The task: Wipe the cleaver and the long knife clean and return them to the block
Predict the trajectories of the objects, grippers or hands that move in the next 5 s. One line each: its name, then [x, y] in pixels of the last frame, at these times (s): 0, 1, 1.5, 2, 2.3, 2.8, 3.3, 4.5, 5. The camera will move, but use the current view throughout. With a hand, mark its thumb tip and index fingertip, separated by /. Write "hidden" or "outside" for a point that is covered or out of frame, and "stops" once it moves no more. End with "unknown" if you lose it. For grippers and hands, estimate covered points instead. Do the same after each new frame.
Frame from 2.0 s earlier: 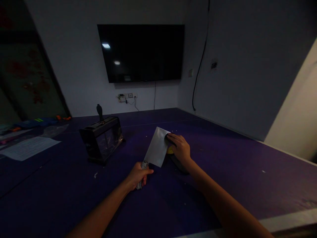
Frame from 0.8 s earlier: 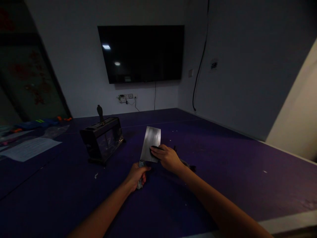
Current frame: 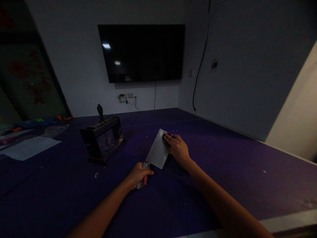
steel cleaver: [157, 153] [150, 148] [146, 146] [154, 152] [158, 155] [158, 155] [154, 146] [158, 145] [157, 156]
yellow and dark grey cloth: [172, 151] [165, 160] [163, 164] [166, 157] [173, 152] [170, 153] [162, 162] [162, 163] [168, 153]
left hand: [153, 173]/[149, 174] [151, 168]/[146, 174] [148, 165]/[145, 169] [152, 171]/[149, 175] [154, 174]/[151, 175] [153, 173]/[151, 175] [151, 169]/[148, 173] [153, 170]/[149, 174] [154, 173]/[150, 177]
right hand: [172, 144]/[163, 137] [161, 154]/[150, 150] [155, 162]/[144, 160] [163, 150]/[153, 147] [173, 144]/[163, 137] [169, 145]/[160, 139] [155, 160]/[146, 155] [154, 159]/[146, 154] [166, 147]/[156, 141]

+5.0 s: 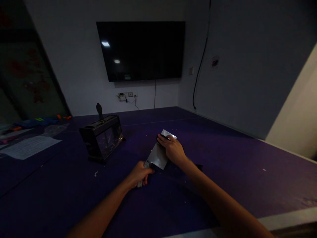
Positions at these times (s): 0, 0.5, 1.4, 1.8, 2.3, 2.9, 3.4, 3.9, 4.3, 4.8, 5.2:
steel cleaver: [158, 155] [160, 156] [159, 153] [156, 151] [151, 148] [144, 145] [142, 144] [150, 147] [155, 150] [153, 149] [150, 146]
yellow and dark grey cloth: [168, 152] [173, 149] [173, 148] [172, 149] [168, 151] [164, 158] [162, 160] [167, 154] [172, 150] [168, 152] [164, 159]
left hand: [154, 171]/[151, 175] [154, 173]/[151, 175] [154, 170]/[151, 172] [153, 169]/[150, 172] [151, 167]/[147, 172] [147, 162]/[144, 167] [145, 161]/[143, 167] [150, 164]/[145, 172] [152, 168]/[147, 173] [152, 167]/[147, 174] [150, 165]/[147, 171]
right hand: [167, 145]/[156, 140] [173, 142]/[163, 134] [174, 142]/[166, 133] [173, 142]/[166, 134] [169, 146]/[160, 139] [161, 154]/[151, 149] [160, 157]/[149, 154] [167, 151]/[156, 145] [174, 144]/[166, 136] [169, 147]/[161, 141] [158, 155]/[150, 152]

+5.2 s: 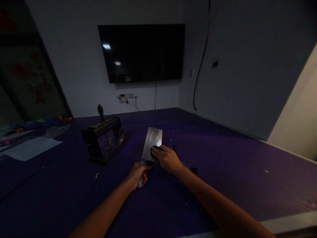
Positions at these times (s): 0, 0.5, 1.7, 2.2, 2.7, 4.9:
steel cleaver: [150, 147] [157, 144] [113, 96] [89, 106] hidden [113, 113]
long knife with black handle: [102, 116] [102, 116] [102, 116] hidden hidden [97, 98]
left hand: [150, 167]/[147, 173] [152, 170]/[149, 174] [98, 100]/[92, 95] [82, 95]/[69, 93] unknown
right hand: [159, 157]/[151, 153] [154, 162]/[146, 156] [163, 155]/[155, 152] stops

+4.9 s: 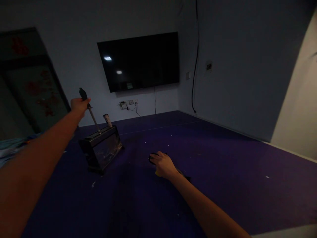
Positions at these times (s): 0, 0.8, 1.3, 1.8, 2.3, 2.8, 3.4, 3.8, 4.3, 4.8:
long knife with black handle: [90, 110] [157, 163] [159, 154] [153, 157] [151, 157] [154, 157] [152, 158] [153, 156] stops
left hand: [94, 96]/[92, 104] [156, 189]/[161, 187] [145, 169]/[149, 163] [155, 172]/[155, 177] [153, 170]/[154, 176] [155, 173]/[154, 178] stops
right hand: [155, 164]/[149, 162] [159, 151]/[155, 158] [156, 151]/[155, 155] [150, 155]/[149, 162] [151, 165]/[148, 165] [149, 166]/[148, 166] [150, 167]/[149, 168] [152, 165]/[153, 165] [150, 168]/[146, 166] [154, 167]/[148, 162]

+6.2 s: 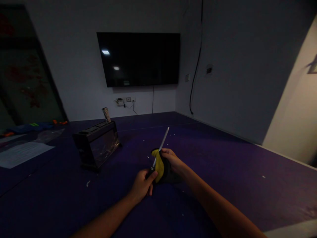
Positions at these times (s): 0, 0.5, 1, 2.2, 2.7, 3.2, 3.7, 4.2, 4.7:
long knife with black handle: [158, 156] [157, 154] [152, 152] [156, 154] [158, 154] stops
yellow and dark grey cloth: [162, 167] [163, 172] [173, 159] [162, 171] [163, 169] [165, 166] [168, 163] [167, 166] [163, 169]
left hand: [157, 171]/[156, 177] [156, 171]/[156, 177] [152, 166]/[154, 175] [155, 169]/[156, 176] stops
right hand: [158, 155]/[155, 154] [158, 161]/[155, 159] [173, 147]/[170, 147] [153, 163]/[151, 163] [154, 161]/[153, 160] [159, 155]/[157, 153] [162, 150]/[160, 149] [160, 152]/[158, 153] [156, 159]/[153, 159]

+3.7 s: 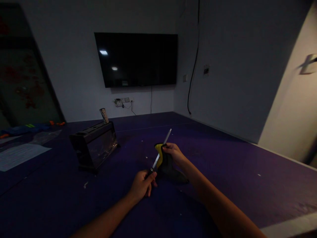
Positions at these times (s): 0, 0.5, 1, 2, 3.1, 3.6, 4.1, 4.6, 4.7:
yellow and dark grey cloth: [167, 163] [165, 166] [162, 169] [160, 171] [166, 165] [165, 165] [161, 170] stops
right hand: [161, 150]/[159, 149] [159, 152]/[156, 153] [155, 159]/[152, 159] [153, 161]/[150, 161] [160, 152]/[158, 152] [159, 151]/[155, 153] [153, 159]/[150, 160] [154, 158]/[152, 158] [154, 158]/[152, 158]

